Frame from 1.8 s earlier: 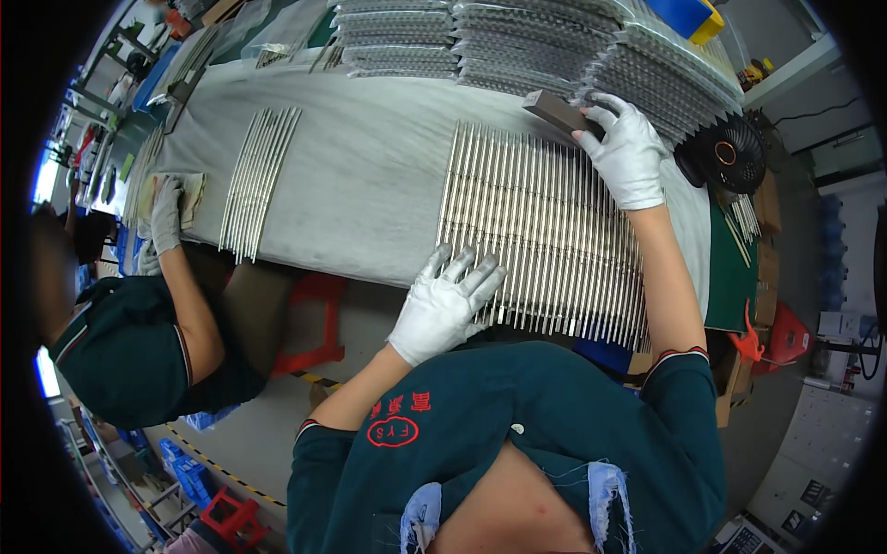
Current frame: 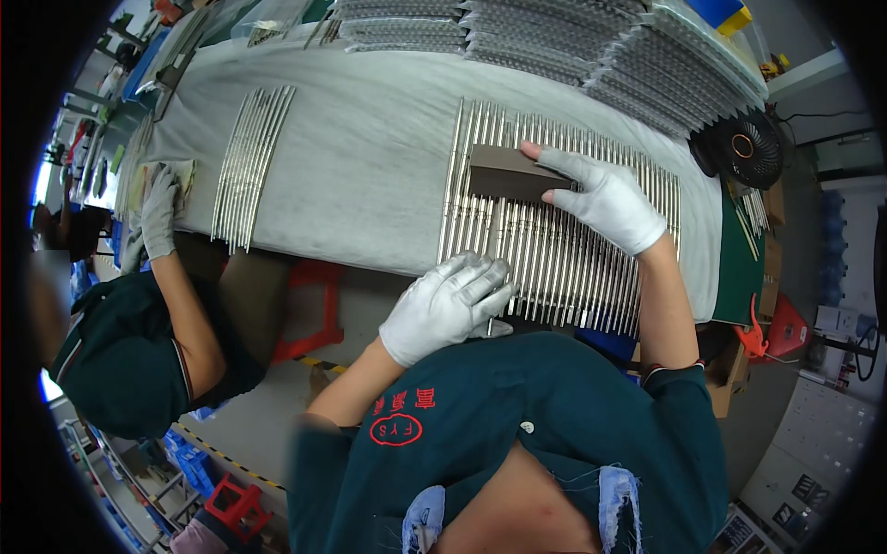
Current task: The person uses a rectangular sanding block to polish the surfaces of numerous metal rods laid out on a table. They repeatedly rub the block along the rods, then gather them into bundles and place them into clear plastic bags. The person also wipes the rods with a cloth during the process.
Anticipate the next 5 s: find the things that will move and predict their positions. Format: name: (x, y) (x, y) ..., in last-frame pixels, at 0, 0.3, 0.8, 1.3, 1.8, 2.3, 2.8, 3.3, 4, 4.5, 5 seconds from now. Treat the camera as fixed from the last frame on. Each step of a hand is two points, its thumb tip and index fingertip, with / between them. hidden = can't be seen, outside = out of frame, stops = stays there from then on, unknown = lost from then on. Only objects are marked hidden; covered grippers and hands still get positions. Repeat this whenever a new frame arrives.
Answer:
brown rectangular sanding block: (516, 172) (518, 167) (535, 158) (540, 169) (504, 173) (533, 171) (592, 170) (592, 171) (508, 177) (560, 183) (552, 187)
left hand: (505, 333)/(510, 284) (506, 334)/(510, 287) (508, 333)/(512, 287) (509, 334)/(513, 286) (512, 331)/(510, 284) (510, 331)/(510, 284) (502, 328)/(510, 267) (502, 315)/(515, 266) (515, 331)/(518, 281) stops
right hand: (549, 197)/(527, 145) (549, 186)/(522, 140) (566, 176)/(544, 130) (565, 187)/(545, 141) (548, 194)/(525, 147) (566, 194)/(549, 148) (613, 200)/(617, 154) (611, 201)/(614, 154) (552, 194)/(528, 148) (589, 202)/(575, 157) (579, 209)/(561, 162)

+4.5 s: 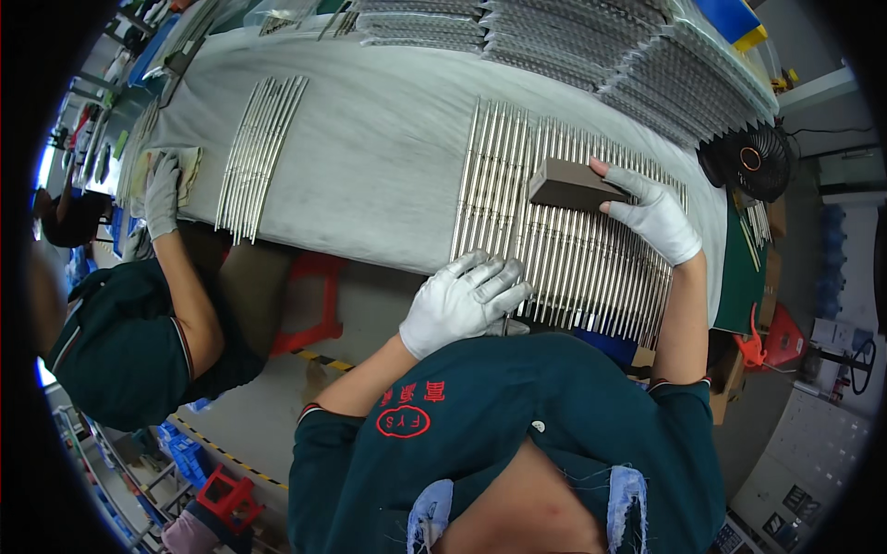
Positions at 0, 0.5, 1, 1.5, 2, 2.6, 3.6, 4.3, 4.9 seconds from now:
brown rectangular sanding block: (574, 186) (566, 190) (628, 123) (617, 106) (619, 109) (623, 108) (623, 108) (615, 110) (561, 155)
left hand: (523, 329)/(526, 281) (525, 328)/(529, 282) (519, 325)/(523, 279) (511, 329)/(524, 258) (482, 248)/(471, 192) (490, 264)/(472, 195) (482, 314)/(472, 227) (486, 289)/(477, 222) (474, 311)/(485, 259)
right hand: (601, 206)/(589, 161) (591, 212)/(576, 165) (645, 162)/(657, 111) (637, 130)/(635, 91) (642, 136)/(655, 100) (552, 130)/(540, 105) (482, 67)/(474, 60) (628, 128)/(633, 92) (579, 191)/(583, 141)

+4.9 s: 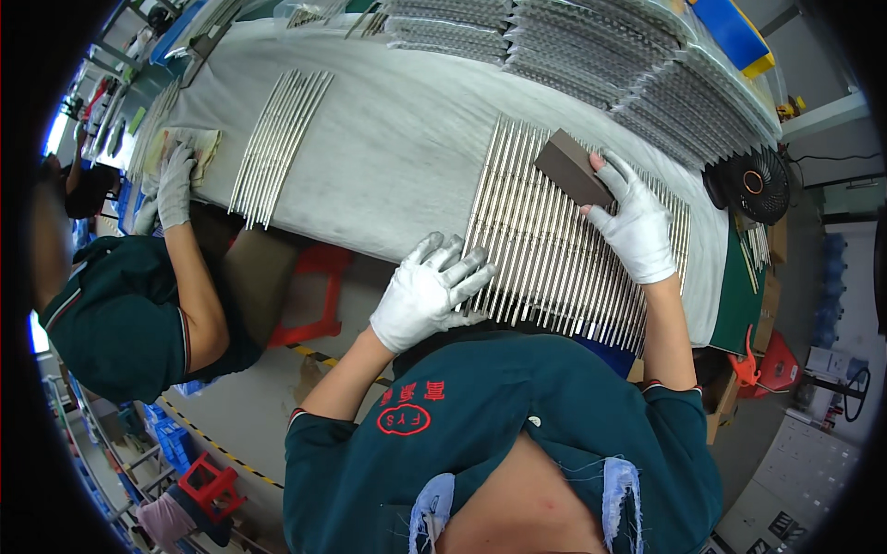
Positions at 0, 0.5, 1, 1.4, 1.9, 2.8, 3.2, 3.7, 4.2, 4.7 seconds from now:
brown rectangular sanding block: (572, 169) (511, 161) (539, 165) (621, 126) stops
left hand: (478, 315)/(493, 264) (487, 332)/(499, 274) (494, 333)/(503, 275) (478, 335)/(494, 266) (473, 324)/(497, 262) (513, 331)/(531, 256) (523, 330)/(534, 255) (525, 329)/(533, 256) (497, 268)/(481, 192) (535, 325)/(559, 271)
right hand: (587, 205)/(594, 157) (545, 191)/(530, 139) (569, 191)/(556, 145) (640, 149)/(638, 107) (651, 163)/(672, 120) (531, 333)/(531, 273) (533, 332)/(536, 271) (531, 332)/(536, 274) (536, 324)/(542, 265) (637, 163)/(657, 125)

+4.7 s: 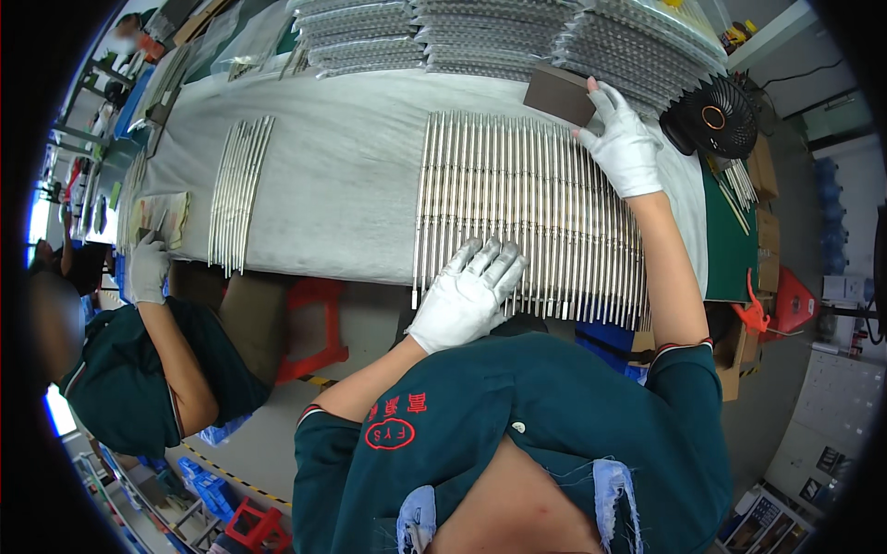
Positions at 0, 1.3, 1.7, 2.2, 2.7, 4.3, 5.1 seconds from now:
brown rectangular sanding block: (560, 96) (504, 178) (521, 177) (542, 182) (578, 117) (572, 99) (572, 99)
left hand: (511, 315)/(522, 256) (524, 329)/(525, 273) (521, 331)/(522, 275) (521, 332)/(523, 277) (522, 327)/(523, 274) (477, 298)/(460, 222) (469, 306)/(454, 225)
right hand: (583, 128)/(593, 83) (556, 193)/(529, 157) (565, 192)/(542, 157) (570, 193)/(548, 162) (607, 148)/(596, 106) (490, 312)/(483, 241) (485, 310)/(472, 243)

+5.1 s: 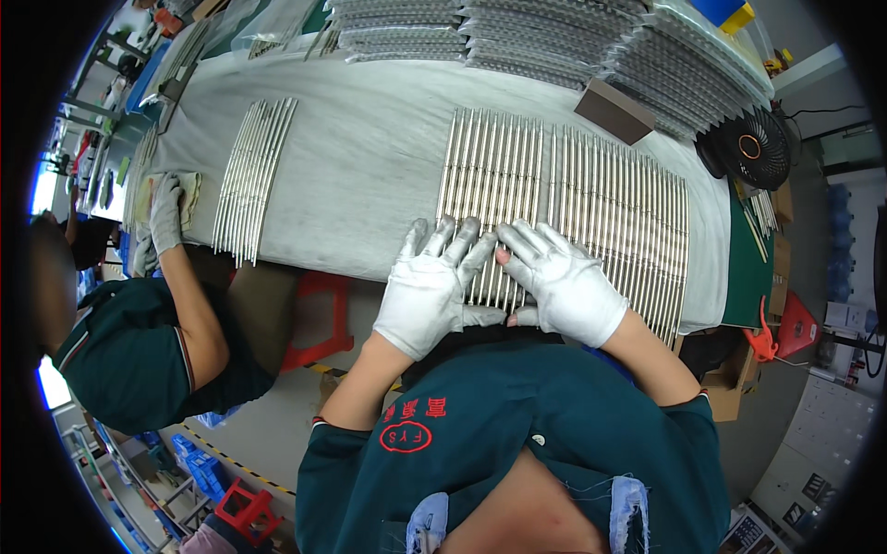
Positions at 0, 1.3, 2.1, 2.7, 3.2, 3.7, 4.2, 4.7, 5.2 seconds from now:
batch of shiny metal rods: (489, 201) (451, 210) (471, 209) (458, 205) (455, 206) (419, 203) stops
left hand: (494, 315)/(487, 231) (459, 324)/(448, 243) (499, 346)/(522, 286) (482, 343)/(503, 285) (472, 341)/(489, 287) (505, 327)/(502, 242) (549, 340)/(568, 265) (559, 344)/(582, 280) (568, 324)/(575, 236)
right hand: (510, 320)/(502, 251) (457, 178)/(438, 130) (461, 151)/(437, 121) (441, 132)/(422, 107) (433, 119)/(419, 88) (579, 78)/(549, 73) (567, 91)/(537, 91) (539, 96)/(516, 92) (604, 301)/(602, 248)

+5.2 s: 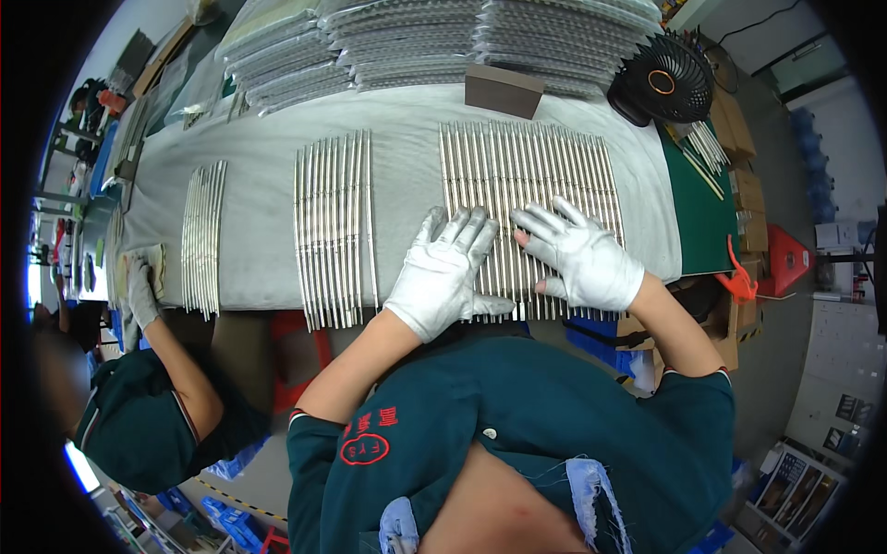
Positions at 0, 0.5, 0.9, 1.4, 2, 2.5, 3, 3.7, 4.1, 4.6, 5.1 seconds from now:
batch of shiny metal rods: (488, 208) (458, 208) (481, 209) (454, 210) (429, 223) (418, 224) stops
batch of shiny metal rods: (577, 201) (577, 201) (577, 201) (577, 201) (577, 201) (577, 201) (573, 213) (544, 214) (569, 214) (530, 215) (561, 216)
left hand: (506, 311)/(491, 224) (461, 319)/(442, 233) (494, 324)/(480, 236) (450, 324)/(428, 239) (396, 309)/(359, 234) (352, 263)/(302, 216) (348, 264)/(301, 219) (342, 267)/(297, 222) (340, 267)/(296, 223) (356, 267)/(313, 218) (355, 266)/(313, 217)
right hand: (534, 281)/(521, 229) (476, 304)/(460, 245) (509, 306)/(495, 246) (473, 305)/(454, 246) (487, 257)/(470, 216) (452, 258)/(428, 220) (568, 267)/(551, 218) (519, 291)/(493, 244) (567, 286)/(541, 243) (494, 306)/(470, 263) (558, 295)/(531, 257)

